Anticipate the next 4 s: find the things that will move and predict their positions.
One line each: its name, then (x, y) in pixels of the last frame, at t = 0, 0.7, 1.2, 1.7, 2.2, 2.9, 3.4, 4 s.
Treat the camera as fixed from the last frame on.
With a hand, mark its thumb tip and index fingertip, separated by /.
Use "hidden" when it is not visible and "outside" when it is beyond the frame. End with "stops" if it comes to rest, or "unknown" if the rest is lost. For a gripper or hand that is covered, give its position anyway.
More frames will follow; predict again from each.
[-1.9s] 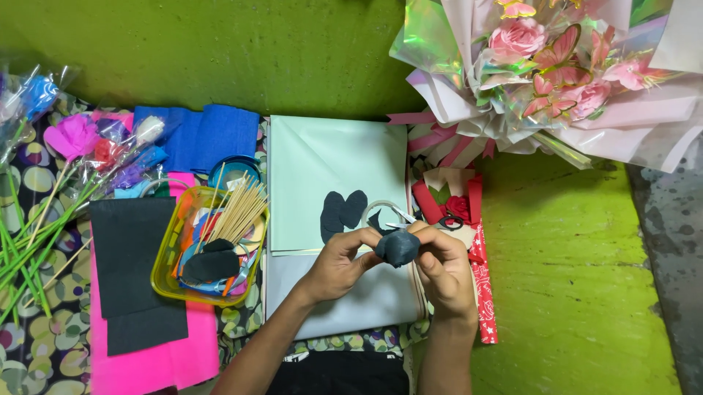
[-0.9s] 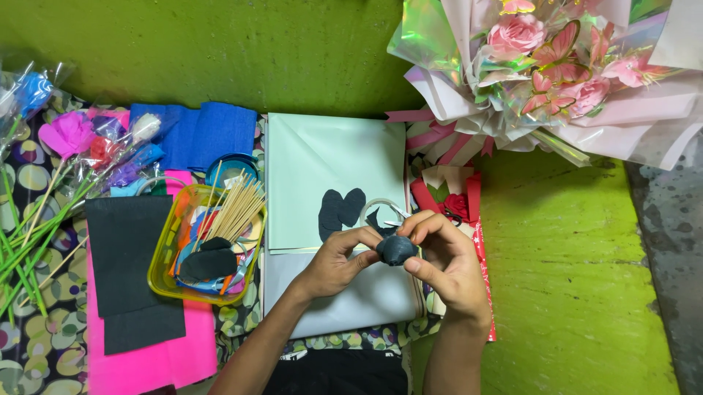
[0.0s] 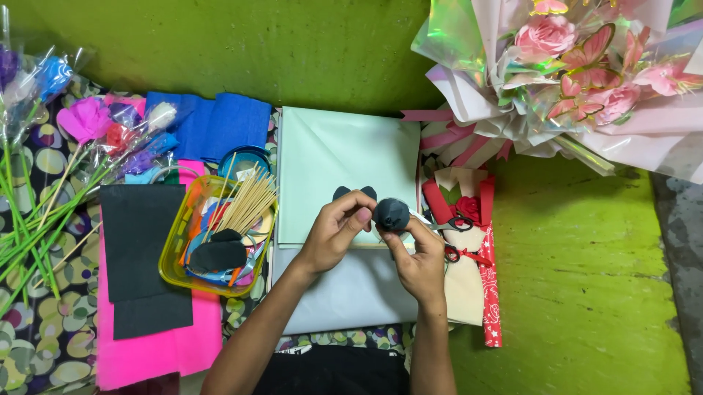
black paper rose on a wooden stick: (391, 215) (397, 228) (399, 229) (403, 232) (409, 228) (378, 240) (379, 247) (390, 240)
left hand: (368, 208)/(380, 215) (379, 206)/(388, 223) (382, 205)/(394, 218) (393, 218)/(394, 215) (384, 216)/(387, 206) (377, 220)/(375, 208) (383, 233)/(382, 215) (374, 215)/(376, 202)
right hand: (382, 229)/(381, 226) (381, 233)/(385, 232) (385, 235)/(389, 229) (385, 241)/(391, 233) (397, 238)/(401, 228) (393, 244)/(388, 240) (395, 249)/(390, 245) (404, 237)/(398, 239)

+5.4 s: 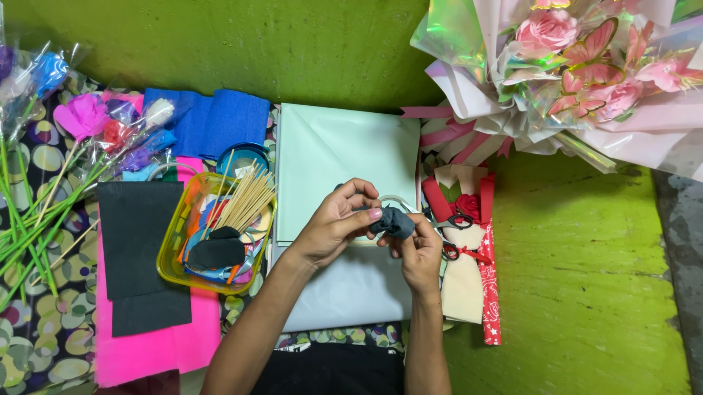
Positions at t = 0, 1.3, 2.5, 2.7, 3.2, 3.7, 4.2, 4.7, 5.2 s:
black paper rose on a wooden stick: (393, 223) (368, 212) (351, 208) (348, 209) (354, 205) (351, 212) (359, 208) (351, 232) (373, 233)
left hand: (377, 210)/(376, 195) (377, 223)/(377, 215) (367, 219)/(365, 217) (363, 235)/(361, 224) (365, 225)/(366, 218) (366, 235)/(368, 228) (368, 230)/(369, 234) (378, 245)/(372, 246) (384, 250)/(359, 247)
right hand: (402, 223)/(393, 225) (378, 229)/(369, 223) (367, 227)/(356, 231) (367, 230)/(356, 234) (361, 233)/(352, 236) (368, 237)/(356, 241) (368, 238)/(357, 242) (367, 251)/(360, 260) (368, 242)/(367, 254)

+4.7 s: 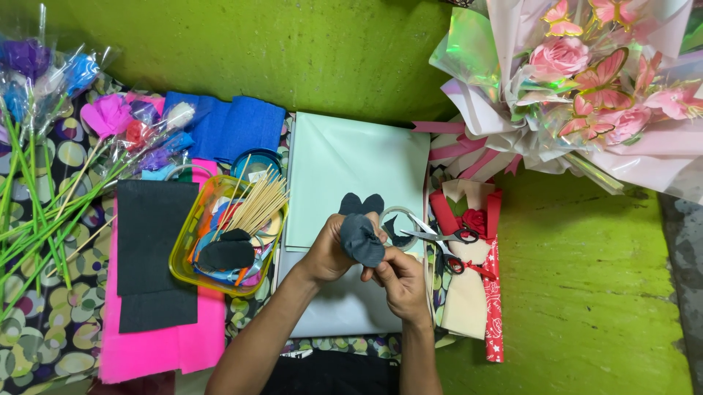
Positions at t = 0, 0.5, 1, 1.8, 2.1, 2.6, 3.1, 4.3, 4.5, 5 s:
black paper rose on a wooden stick: (361, 239) (383, 241) (388, 250) (400, 268) (402, 260) (392, 246) (338, 202) (363, 251) (369, 253) (375, 256)
black paper petal: (372, 205) (372, 205) (372, 205) (372, 205) (372, 205) (372, 205) (371, 212) (397, 227) (396, 232) (399, 243)
left hand: (389, 253)/(383, 254) (394, 258)/(370, 254) (393, 257)/(387, 257) (392, 254)/(400, 254) (390, 252)/(398, 252) (391, 246)/(390, 244) (349, 217)/(346, 210) (377, 248)/(370, 246) (377, 250)/(370, 252) (379, 251)/(371, 252)
right hand: (376, 258)/(368, 268) (377, 250)/(375, 262) (383, 254)/(383, 258) (416, 258)/(419, 247) (431, 247)/(419, 236) (441, 235)/(432, 218) (386, 212)/(387, 197) (392, 238)/(393, 218) (391, 242)/(389, 225) (396, 251)/(394, 227)

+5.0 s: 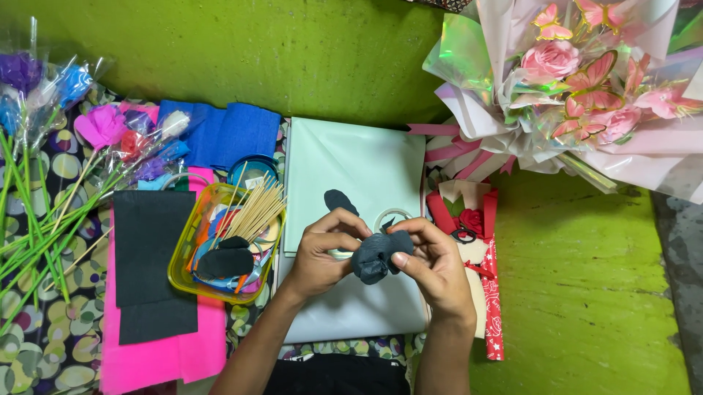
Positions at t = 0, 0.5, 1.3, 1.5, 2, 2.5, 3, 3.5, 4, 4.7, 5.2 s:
black paper rose on a wooden stick: (373, 259) (376, 263) (385, 249) (389, 249) (387, 244) (390, 243) (393, 255) (398, 257) (395, 250) (396, 259) (390, 254)
black paper petal: (398, 246) (395, 248) (406, 252) (410, 254) (408, 245) (410, 241) hidden hidden hidden hidden hidden
left hand: (377, 254)/(369, 255) (382, 261)/(380, 246) (382, 254)/(376, 255) (386, 256)/(378, 254) (387, 256)/(377, 253) (388, 261)/(382, 236) (385, 280)/(392, 236) (389, 275)/(386, 251) (394, 262)/(386, 255) (386, 254)/(386, 253) (384, 248)/(384, 248)
right hand: (395, 254)/(392, 230) (397, 252)/(394, 232) (395, 258)/(398, 254) (390, 258)/(394, 257) (417, 259)/(392, 250) (417, 262)/(393, 250) (393, 276)/(383, 258) (392, 262)/(386, 263) (421, 257)/(406, 241) (420, 249)/(408, 252) (416, 242)/(405, 253)

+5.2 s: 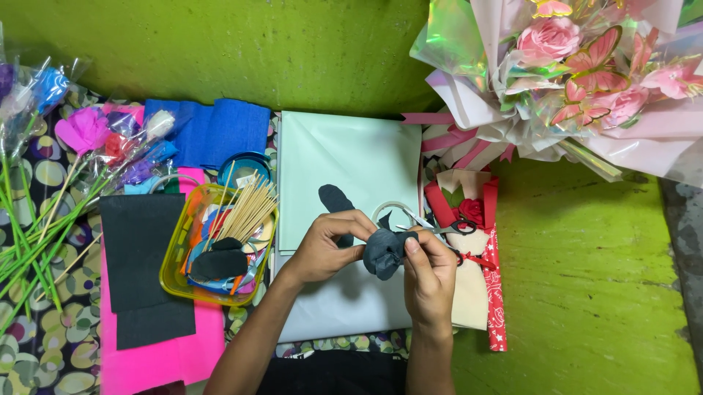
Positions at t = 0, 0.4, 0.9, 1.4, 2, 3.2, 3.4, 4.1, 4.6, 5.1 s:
black paper rose on a wooden stick: (384, 252) (381, 254) (379, 260) (378, 260) (390, 265) (400, 256) (402, 254) (402, 255) (410, 257) (405, 266)
left hand: (377, 247)/(378, 247) (371, 247)/(378, 244) (374, 249)/(379, 248) (368, 253)/(375, 251) (382, 261)/(380, 264) (383, 264)/(383, 258) (383, 265)/(384, 250) (382, 267)/(380, 249) (386, 269)/(382, 255) (382, 264)/(385, 261)
right hand: (410, 240)/(400, 251) (396, 248)/(390, 251) (396, 251)/(393, 253) (429, 242)/(412, 226) (398, 268)/(395, 267) (396, 257)/(384, 256) (390, 261)/(385, 259) (389, 266)/(383, 265) (401, 256)/(391, 254) (407, 281)/(402, 268)

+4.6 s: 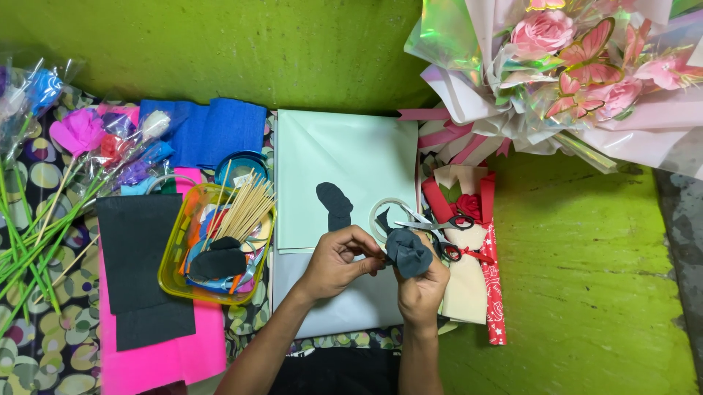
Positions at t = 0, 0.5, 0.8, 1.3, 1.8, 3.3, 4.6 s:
black paper rose on a wooden stick: (408, 252) (402, 262) (401, 266) (402, 271) (397, 272) (388, 265) (391, 231)
left hand: (383, 265)/(380, 251) (380, 260)/(382, 257) (377, 259)/(381, 259) (376, 264)/(381, 263) (373, 262)/(378, 263) (372, 266)/(376, 262) (376, 239)/(373, 236)
right hand: (398, 251)/(388, 250) (404, 276)/(400, 263) (404, 279)/(396, 265) (404, 276)/(404, 271) (411, 273)/(388, 272) (403, 279)/(391, 270) (397, 248)/(399, 235)

